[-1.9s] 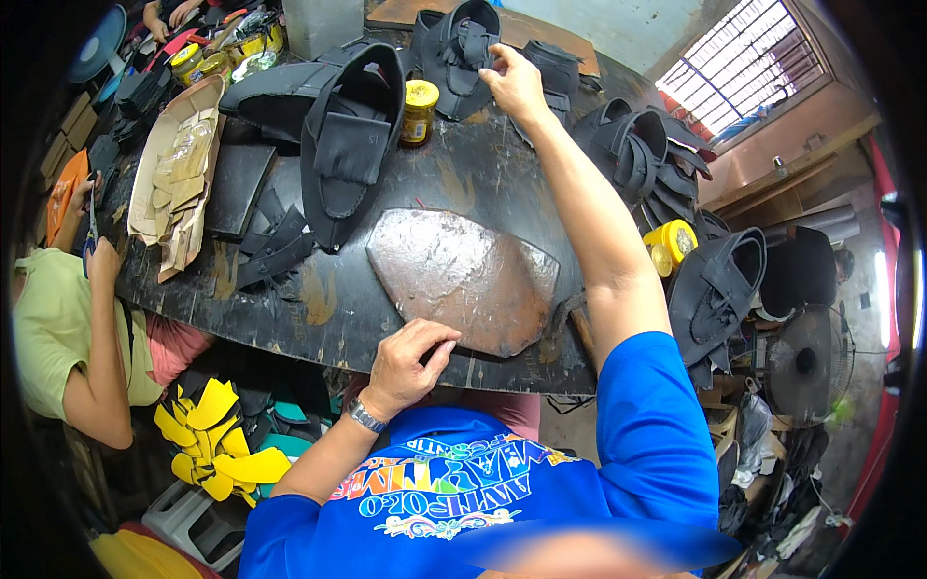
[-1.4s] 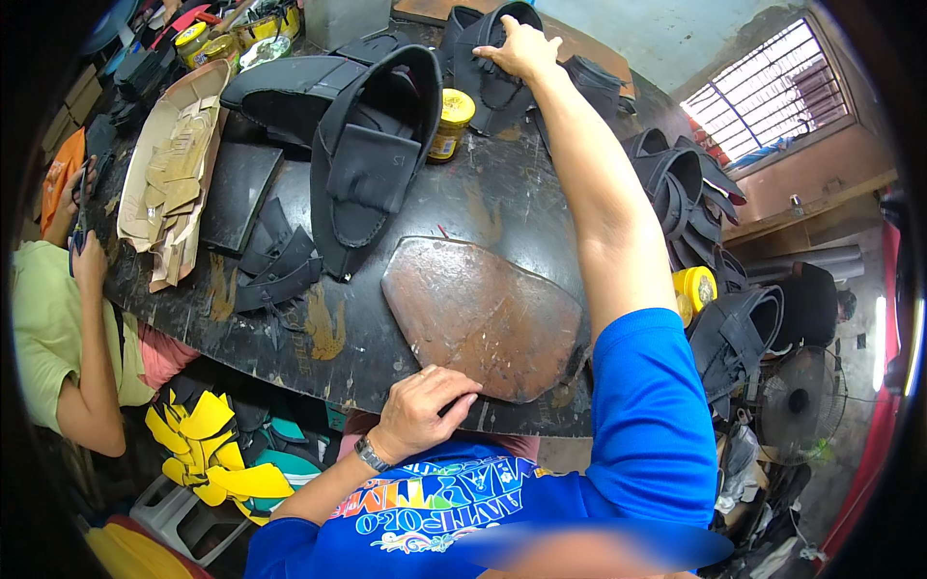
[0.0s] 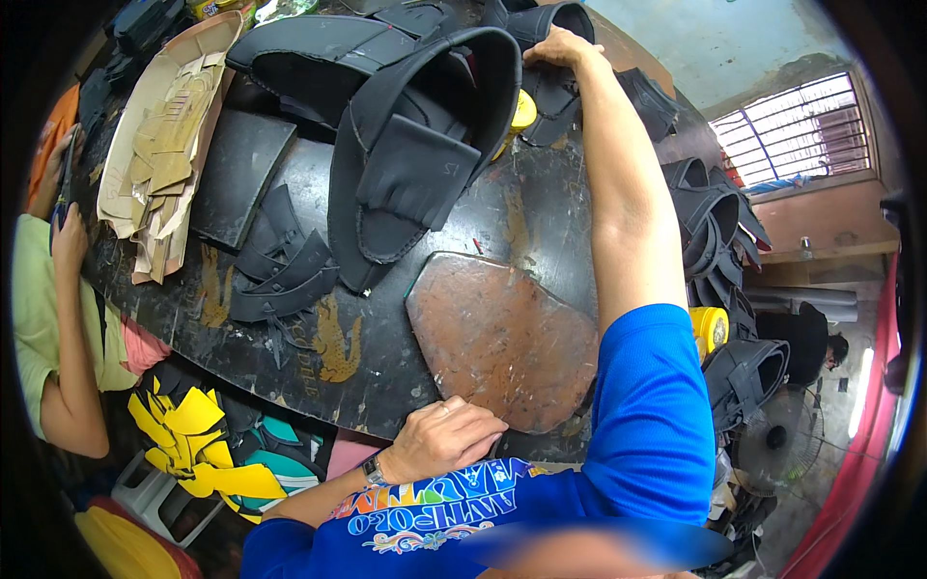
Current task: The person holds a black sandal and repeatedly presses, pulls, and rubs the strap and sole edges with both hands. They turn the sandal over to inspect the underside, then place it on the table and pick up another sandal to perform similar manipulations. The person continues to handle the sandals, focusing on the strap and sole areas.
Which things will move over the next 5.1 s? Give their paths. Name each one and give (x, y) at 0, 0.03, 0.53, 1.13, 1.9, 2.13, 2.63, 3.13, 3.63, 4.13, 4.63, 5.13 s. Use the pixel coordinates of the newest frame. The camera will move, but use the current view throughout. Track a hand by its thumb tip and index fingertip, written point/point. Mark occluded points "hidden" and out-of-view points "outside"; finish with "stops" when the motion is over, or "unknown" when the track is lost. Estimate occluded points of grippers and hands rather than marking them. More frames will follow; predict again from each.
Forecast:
black fringed loafer-style sandal upper: (547, 69) (549, 69) (547, 72) (620, 103) (593, 203) (610, 223) (658, 276) (502, 358) (461, 362) (457, 367) (504, 431) (519, 443)
black strap with knotted tassel: hidden hidden hidden hidden (658, 215) (669, 242) (656, 315) (639, 341) (605, 369) (600, 348) (535, 461) (569, 482)
left hand: (493, 435)/(499, 425) (493, 436)/(500, 425) (491, 437)/(500, 424) (494, 430)/(496, 419) (533, 348)/(526, 307) (621, 238)/(593, 204) (671, 271)/(671, 260) (470, 383)/(493, 365) (418, 367)/(451, 353) (408, 375)/(466, 365) (488, 440)/(512, 433) (509, 466)/(531, 452)
right hand: (524, 58)/(542, 40) (524, 55)/(543, 42) (528, 61)/(537, 50) (626, 40)/(645, 48) (650, 211)/(686, 187) (666, 243)/(708, 220) (677, 313)/(691, 296) (655, 334)/(671, 300) (632, 344)/(655, 314) (590, 390)/(582, 382) (543, 486)/(548, 466) (587, 493)/(660, 450)

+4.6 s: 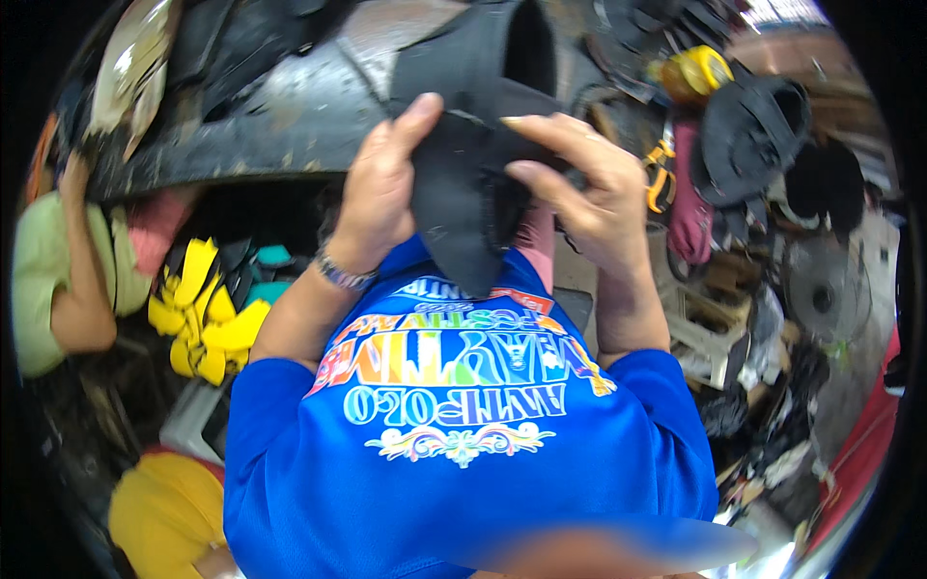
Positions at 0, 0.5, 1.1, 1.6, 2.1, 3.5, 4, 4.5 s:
black strap with knotted tassel: (500, 145) (534, 138) (507, 152) (494, 151) (496, 152) (485, 154) (487, 151) (491, 138)
left hand: (420, 106)/(455, 106) (443, 116)/(481, 117) (447, 117)/(487, 120) (447, 120)/(483, 118) (448, 124)/(479, 127) (463, 147)/(467, 128) (460, 142)/(465, 126) (457, 125)/(471, 120)
right hand: (514, 169)/(507, 129) (559, 135)/(625, 44) (514, 146)/(566, 61) (504, 149)/(543, 63) (504, 141)/(558, 48) (488, 152)/(492, 72) (478, 154)/(476, 63) (494, 168)/(476, 145)

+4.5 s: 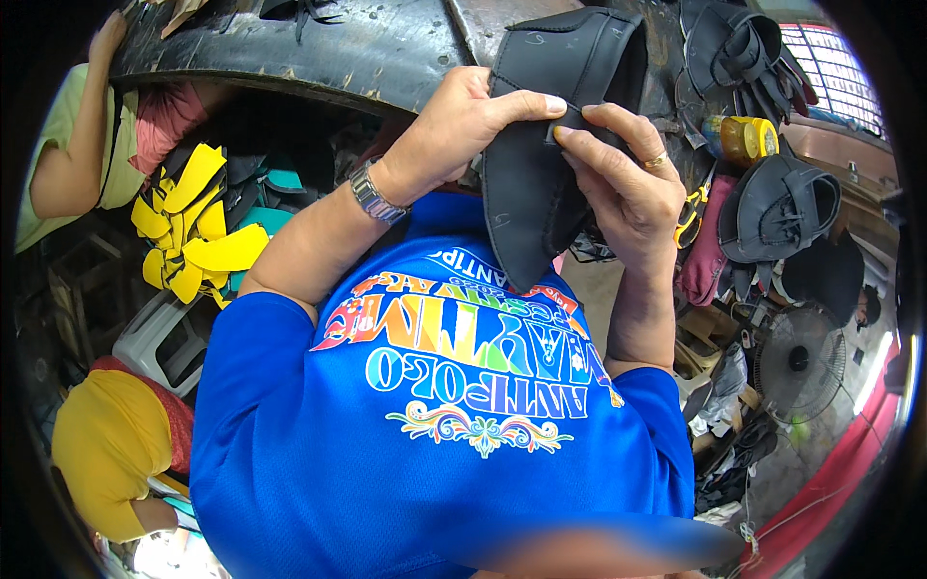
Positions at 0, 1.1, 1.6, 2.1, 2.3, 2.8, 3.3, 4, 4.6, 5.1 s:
black fringed loafer-style sandal upper: (547, 138) (540, 139) (513, 127) (520, 128) (521, 128) (508, 132) (507, 133) (506, 128) (510, 147) (507, 147)
black strap with knotted tassel: (579, 130) (584, 138) (537, 140) (552, 143) (549, 147) (534, 144) (536, 138) (533, 137) (528, 137) (518, 135)
left hand: (552, 106)/(560, 106) (538, 114)/(547, 98) (490, 94)/(501, 91) (504, 96)/(505, 74) (499, 105)/(501, 80) (474, 83)/(483, 79) (468, 102)/(480, 83) (457, 104)/(465, 117) (566, 110)/(560, 95) (555, 116)/(557, 111)
right hand: (570, 159)/(569, 132) (575, 164)/(642, 103) (584, 174)/(617, 119) (600, 172)/(634, 124) (599, 175)/(635, 130) (589, 165)/(626, 125) (599, 141)/(638, 101) (591, 141)/(629, 105) (591, 146)/(628, 111) (587, 141)/(623, 105)

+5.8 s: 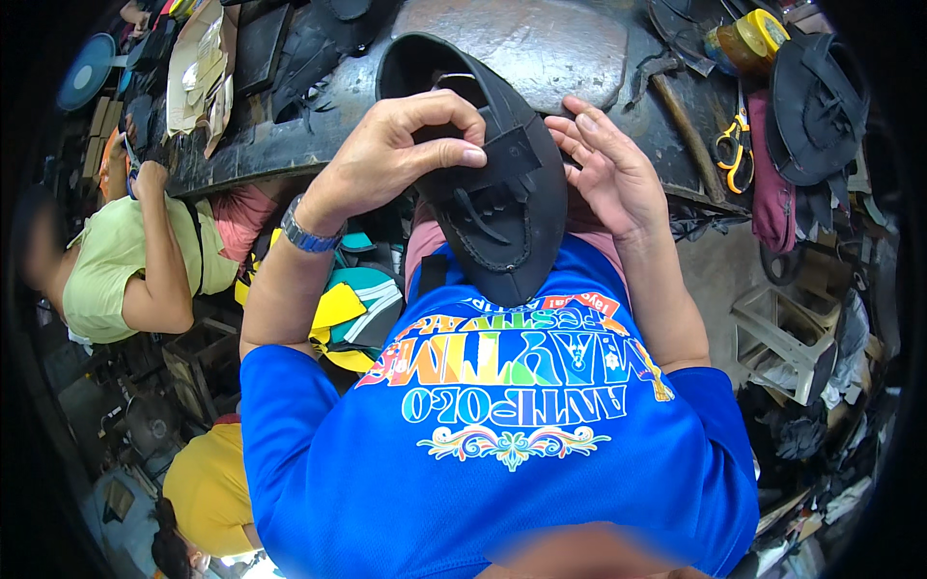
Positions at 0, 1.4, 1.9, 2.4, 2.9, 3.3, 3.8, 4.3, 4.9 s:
black fringed loafer-style sandal upper: (490, 166) (496, 150) stops
black strap with knotted tassel: (478, 165) (471, 155) (475, 152) (480, 150) (470, 150) (472, 145) (472, 150) (474, 149) (475, 159)
left hand: (480, 161)/(471, 148) (487, 136)/(480, 131) (495, 131)/(484, 124) (496, 124)/(476, 130) (501, 122)/(468, 126) (501, 117)/(469, 122) (501, 119)/(473, 123) (503, 123)/(477, 120) (511, 137)/(505, 105)
right hand: (586, 117)/(569, 100) (521, 159)/(511, 132) (523, 159)/(509, 137) (521, 160)/(508, 136) (553, 110)/(509, 118) (553, 102)/(508, 112) (516, 146)/(507, 122) (521, 140)/(507, 123) (518, 148)/(515, 123)

